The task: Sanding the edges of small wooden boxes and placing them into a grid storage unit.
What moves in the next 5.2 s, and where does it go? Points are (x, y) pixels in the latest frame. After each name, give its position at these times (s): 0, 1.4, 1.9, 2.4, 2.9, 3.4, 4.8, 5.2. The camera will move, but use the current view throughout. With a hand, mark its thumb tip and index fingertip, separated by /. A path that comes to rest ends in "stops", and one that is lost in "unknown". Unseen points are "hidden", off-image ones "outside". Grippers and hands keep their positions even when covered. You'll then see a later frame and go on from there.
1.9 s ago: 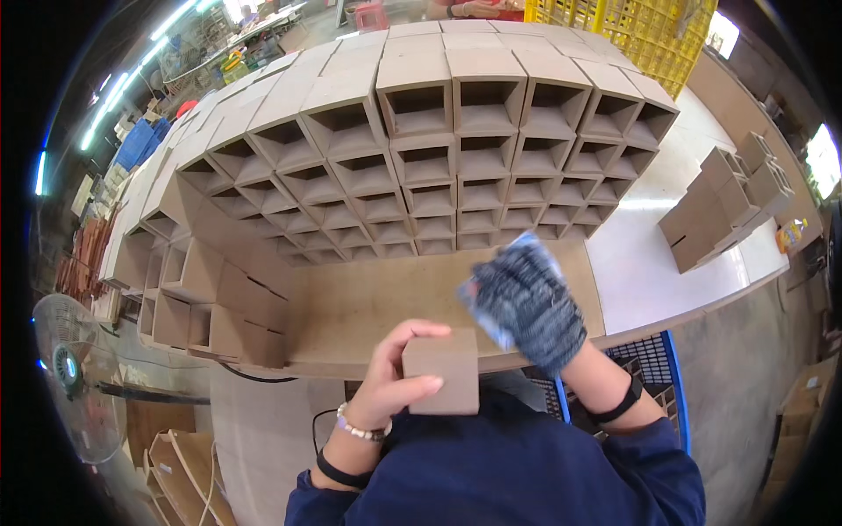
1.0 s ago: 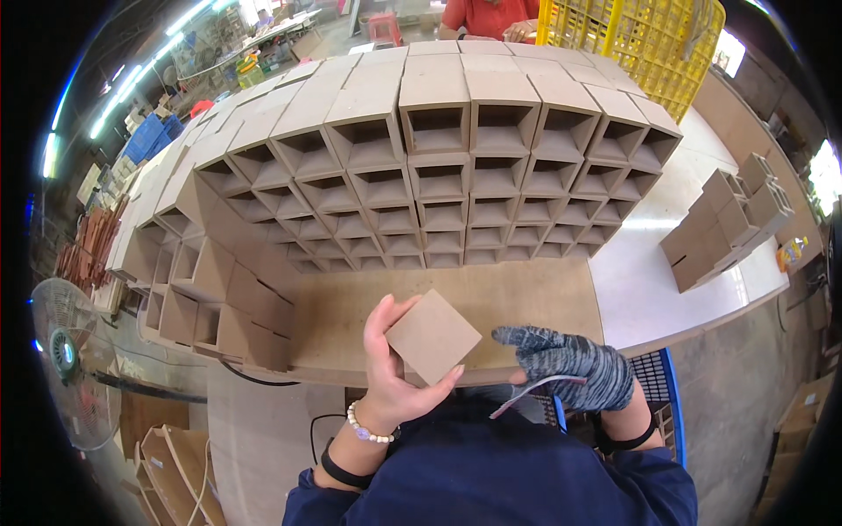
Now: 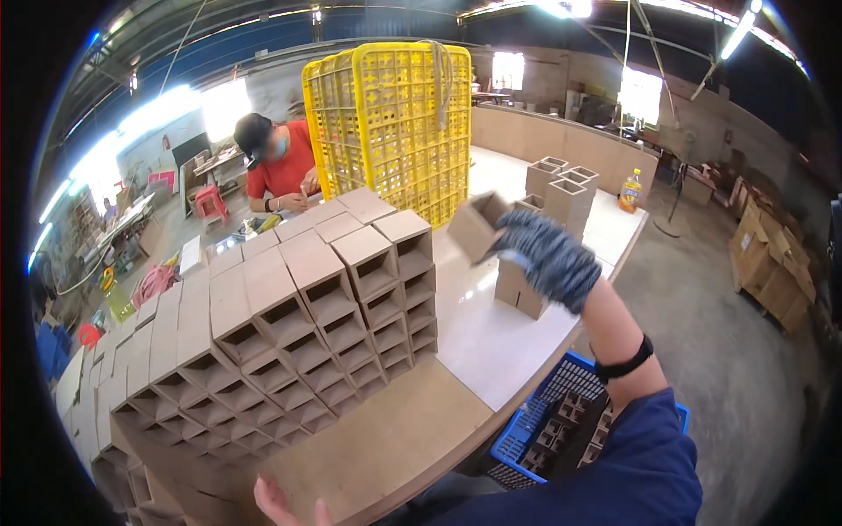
small open wooden box: (479, 227) (520, 221) (509, 228) stops
small open wooden box: outside outside outside outside (169, 517) (169, 484) (362, 479) (373, 478)
sandpaper sheet: (516, 258) hidden (437, 229) (412, 431) (414, 419) (412, 427) (386, 460) (395, 431)
left hand: (320, 499)/(259, 478) (298, 509)/(252, 494) (254, 518)/(212, 508) unknown
right hand: (515, 256)/(498, 241) (519, 194)/(522, 183) (458, 249)/(435, 216) (414, 418)/(405, 413) (418, 406)/(404, 410) (420, 424)/(406, 414) (374, 473)/(364, 464) (380, 444)/(368, 427)

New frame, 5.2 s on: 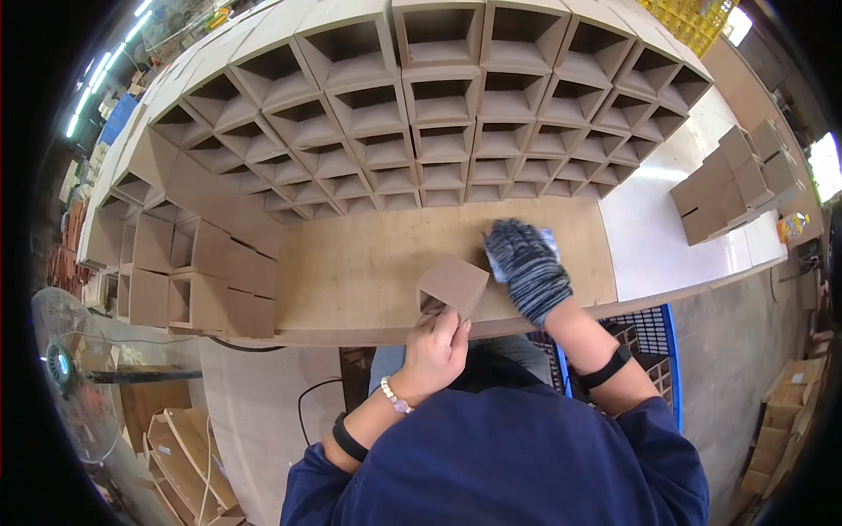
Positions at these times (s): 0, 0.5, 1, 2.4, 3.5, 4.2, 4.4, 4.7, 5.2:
small open wooden box: (451, 289) (443, 287) (445, 289) (437, 288) (455, 272) (448, 282) (448, 285) (439, 282) (444, 287)
sandpaper sheet: (521, 254) (506, 286) (507, 275) (477, 283) (476, 287) (482, 278) (516, 253) (480, 282) (510, 244)
left hand: (463, 326)/(459, 319) (463, 322)/(456, 321) (460, 322)/(450, 323) (460, 320)/(454, 317) (474, 302)/(462, 296) (470, 313)/(456, 306) (463, 318)/(452, 305) (462, 318)/(450, 314) (460, 313)/(447, 308)
right hand: (496, 259)/(494, 232) (477, 296)/(469, 272) (484, 277)/(476, 260) (466, 300)/(451, 269) (477, 292)/(452, 267) (470, 284)/(460, 254) (493, 259)/(491, 236) (459, 294)/(448, 267) (485, 250)/(482, 229)

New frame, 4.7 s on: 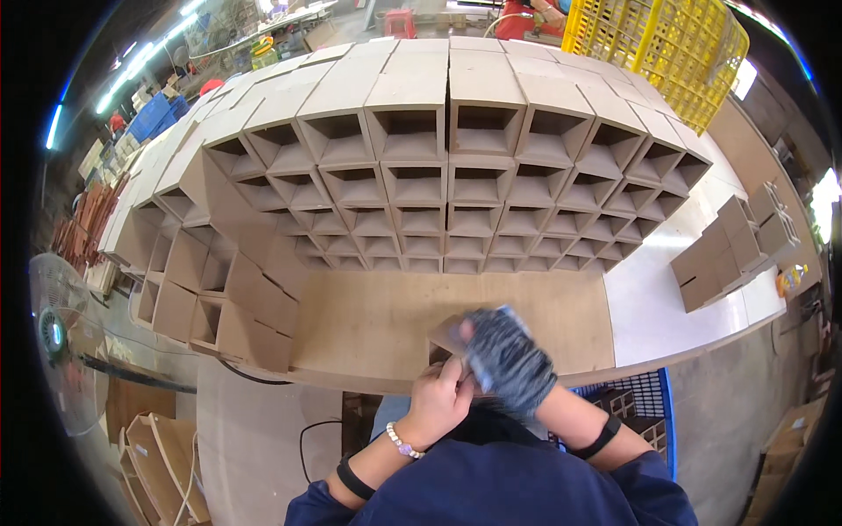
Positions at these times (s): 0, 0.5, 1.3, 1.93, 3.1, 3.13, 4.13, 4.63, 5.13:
sandpaper sheet: (492, 345) (522, 312) (498, 329) (530, 314) (534, 307) (528, 311) (534, 315) (476, 356) (520, 319)
left hand: (473, 376)/(462, 372) (471, 371)/(460, 366) (464, 371)/(456, 354) (460, 371)/(454, 372) (462, 372)/(455, 355) (463, 369)/(456, 354) (463, 368)/(460, 346) (468, 372)/(460, 356) (469, 377)/(464, 364)
right hand: (472, 354)/(464, 329) (499, 316)/(498, 296) (472, 339)/(468, 307) (510, 318)/(504, 294) (517, 315)/(516, 278) (506, 323)/(504, 286) (514, 321)/(509, 295) (464, 352)/(456, 326) (490, 326)/(485, 306)

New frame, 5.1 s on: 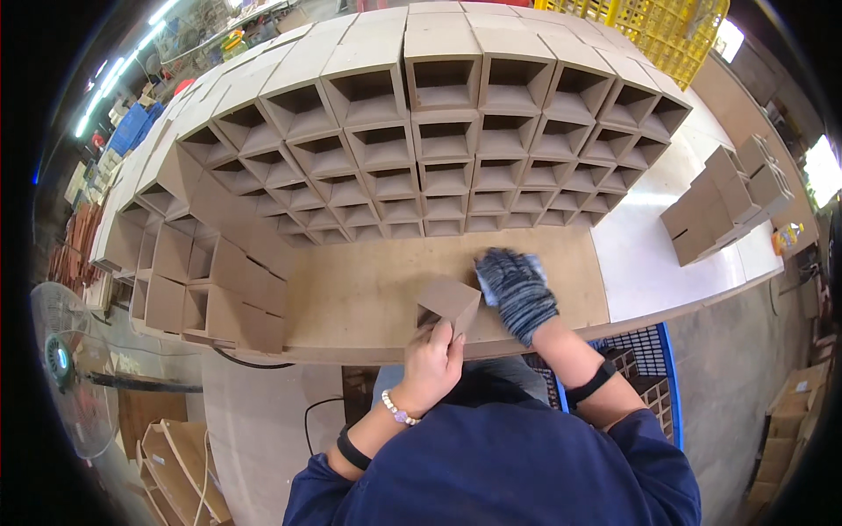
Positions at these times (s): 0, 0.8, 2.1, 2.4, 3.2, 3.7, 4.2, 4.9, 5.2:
small open wooden box: (447, 306) (450, 309) (429, 302) (434, 302) (432, 303) (440, 304) (444, 308) (430, 309) (426, 305)
sandpaper sheet: (508, 277) (516, 273) (463, 319) (479, 307) (468, 319) (479, 291) (511, 269) (507, 265) (468, 304)
left hand: (459, 340)/(453, 327) (460, 343)/(457, 334) (458, 342)/(447, 313) (458, 337)/(452, 319) (458, 344)/(451, 323) (457, 344)/(451, 328) (457, 344)/(450, 333) (436, 330)/(433, 331) (452, 338)/(442, 340)
right hand: (477, 287)/(471, 267) (489, 281)/(485, 257) (454, 317)/(439, 284) (459, 305)/(452, 280) (451, 308)/(443, 285) (460, 297)/(454, 277) (484, 278)/(476, 249) (503, 276)/(488, 240) (451, 309)/(437, 285)

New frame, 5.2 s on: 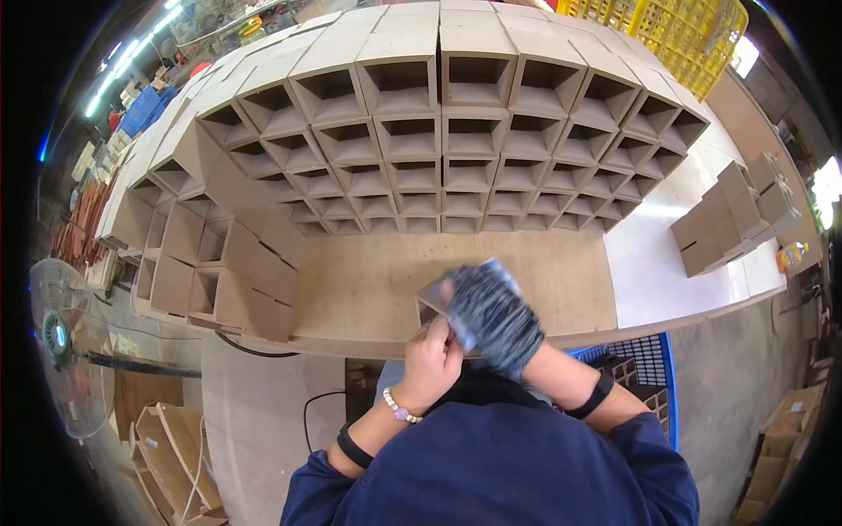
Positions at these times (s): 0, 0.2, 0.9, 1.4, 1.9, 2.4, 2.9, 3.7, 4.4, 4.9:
small open wooden box: (438, 301) (452, 309) (462, 309) (445, 301) (446, 305) (440, 329) (426, 339) (412, 332) (466, 305) (452, 291)
sandpaper sheet: (480, 302) (510, 278) (530, 279) (516, 267) (498, 288) (481, 331) (490, 320) (487, 303) (546, 309) (497, 309)
left hand: (463, 336)/(453, 337) (464, 336)/(454, 337) (467, 342)/(461, 339) (454, 330)/(445, 336) (463, 335)/(457, 325) (423, 303)/(433, 304) (412, 317)/(428, 309) (402, 295)/(423, 290) (446, 314)/(450, 291) (444, 321)/(456, 299)
right hand: (463, 306)/(451, 281) (485, 287)/(480, 262) (506, 288)/(498, 261) (507, 276)/(495, 237) (479, 288)/(472, 262) (468, 348)/(451, 329) (465, 344)/(451, 327) (464, 314)/(465, 304) (534, 312)/(537, 271) (486, 304)/(485, 263)

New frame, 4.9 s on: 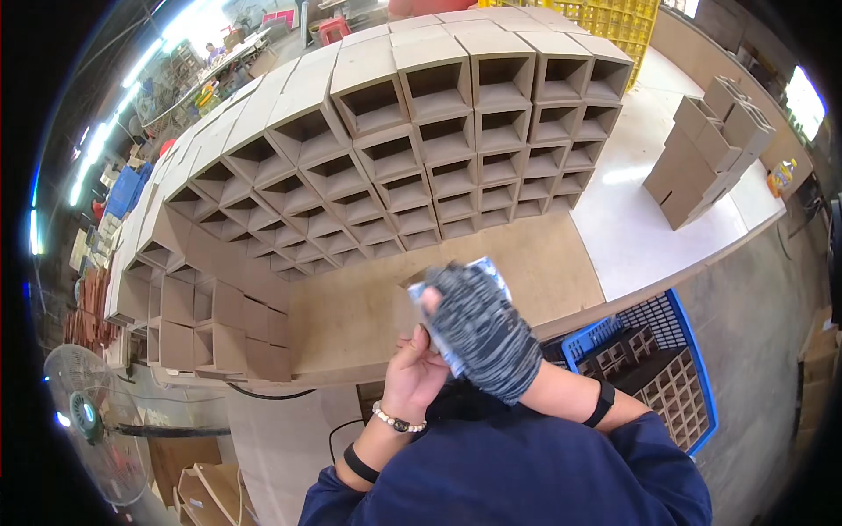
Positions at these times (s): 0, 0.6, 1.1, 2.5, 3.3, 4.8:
small open wooden box: (418, 305) (429, 319) (410, 314) (427, 333) (429, 346) (425, 336)
sandpaper sheet: (460, 313) (481, 283) (451, 321) (501, 283) (482, 292) (492, 283)
left hand: (416, 334)/(425, 311) (410, 348)/(418, 320) (445, 343)/(439, 327) (413, 337)/(419, 322) (408, 332)/(421, 323) (407, 353)/(415, 326)
right hand: (449, 310)/(437, 272) (476, 294)/(462, 260) (447, 338)/(421, 302) (497, 292)/(478, 268) (458, 313)/(442, 294) (490, 299)/(462, 263)

